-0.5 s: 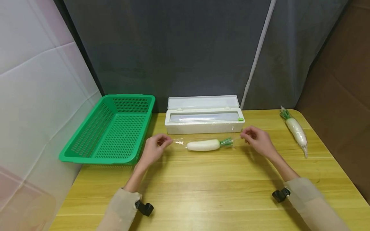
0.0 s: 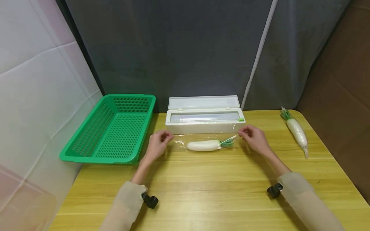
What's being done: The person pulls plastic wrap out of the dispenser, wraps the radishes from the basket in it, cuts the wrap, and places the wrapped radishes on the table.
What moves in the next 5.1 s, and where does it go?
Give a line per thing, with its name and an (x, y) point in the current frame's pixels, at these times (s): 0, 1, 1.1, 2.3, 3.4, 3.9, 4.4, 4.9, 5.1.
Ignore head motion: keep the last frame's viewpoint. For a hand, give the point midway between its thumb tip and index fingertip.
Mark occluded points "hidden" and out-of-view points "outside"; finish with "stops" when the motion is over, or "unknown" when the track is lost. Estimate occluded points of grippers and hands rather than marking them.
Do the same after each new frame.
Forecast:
left hand: (165, 136) (167, 139) (167, 139) (169, 140) (165, 135) (168, 129) (178, 126) (188, 124) (192, 124)
right hand: (231, 132) (229, 135) (229, 135) (228, 141) (233, 136) (238, 125) (234, 120) (229, 119) (228, 119)

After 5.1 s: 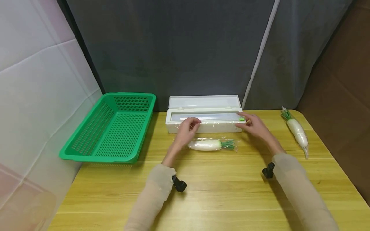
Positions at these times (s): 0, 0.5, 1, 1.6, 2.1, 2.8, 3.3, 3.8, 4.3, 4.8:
small green sliding cutter: (242, 119) (242, 119) (242, 119) (242, 119) (242, 119) (242, 120) (241, 120) (239, 120) (237, 120) (235, 120)
left hand: (192, 124) (201, 123) (213, 121) (227, 119) (232, 118) (234, 118) (232, 118) (231, 118) (231, 118) (228, 119)

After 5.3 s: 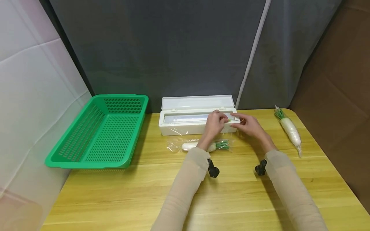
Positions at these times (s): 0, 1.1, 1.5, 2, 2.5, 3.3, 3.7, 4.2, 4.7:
small green sliding cutter: (226, 120) (216, 121) (210, 121) (204, 121) (200, 122) (191, 122) (184, 122) (180, 122) (176, 122)
left hand: (220, 119) (208, 120) (203, 120) (197, 120) (193, 120) (183, 121) (177, 121) (171, 121) (168, 122)

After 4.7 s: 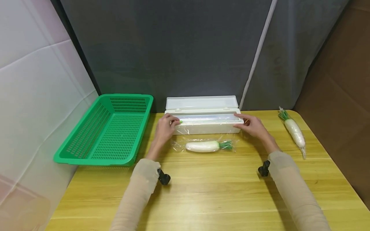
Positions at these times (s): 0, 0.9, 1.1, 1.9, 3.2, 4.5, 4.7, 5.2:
small green sliding cutter: (180, 122) (172, 122) (172, 122) (171, 122) (167, 122) stops
left hand: (171, 121) (164, 121) (163, 121) (162, 121) (158, 122) (158, 119) (162, 120) (166, 123)

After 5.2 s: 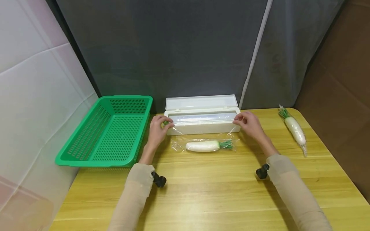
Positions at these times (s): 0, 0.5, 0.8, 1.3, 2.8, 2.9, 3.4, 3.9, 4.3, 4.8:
sheet of clear plastic wrap: (204, 139) (204, 138) (204, 138) (204, 139) (204, 144) (204, 145) (205, 147) stops
left hand: (165, 123) (165, 124) (164, 124) (164, 125) (166, 140) (166, 141) (166, 150) (167, 156) (169, 157) (170, 154)
right hand: (226, 121) (227, 122) (228, 122) (228, 122) (230, 132) (231, 134) (232, 142) (231, 149) (228, 152) (226, 150)

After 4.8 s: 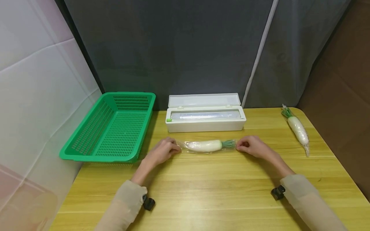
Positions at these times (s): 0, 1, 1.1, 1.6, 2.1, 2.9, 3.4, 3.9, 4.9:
white radish with green stalks: (209, 146) (209, 144) (209, 144) (209, 143) (209, 143) (210, 138) (210, 134) (211, 134) (213, 132)
sheet of clear plastic wrap: (208, 146) (208, 144) (208, 144) (208, 143) (208, 143) (208, 138) (209, 134) (210, 134) (212, 132)
left hand: (172, 151) (173, 144) (174, 142) (180, 141) (178, 142) (174, 140) stops
right hand: (228, 148) (232, 138) (230, 136) (223, 141) (224, 140) (228, 135) (231, 127) (235, 126) (237, 128)

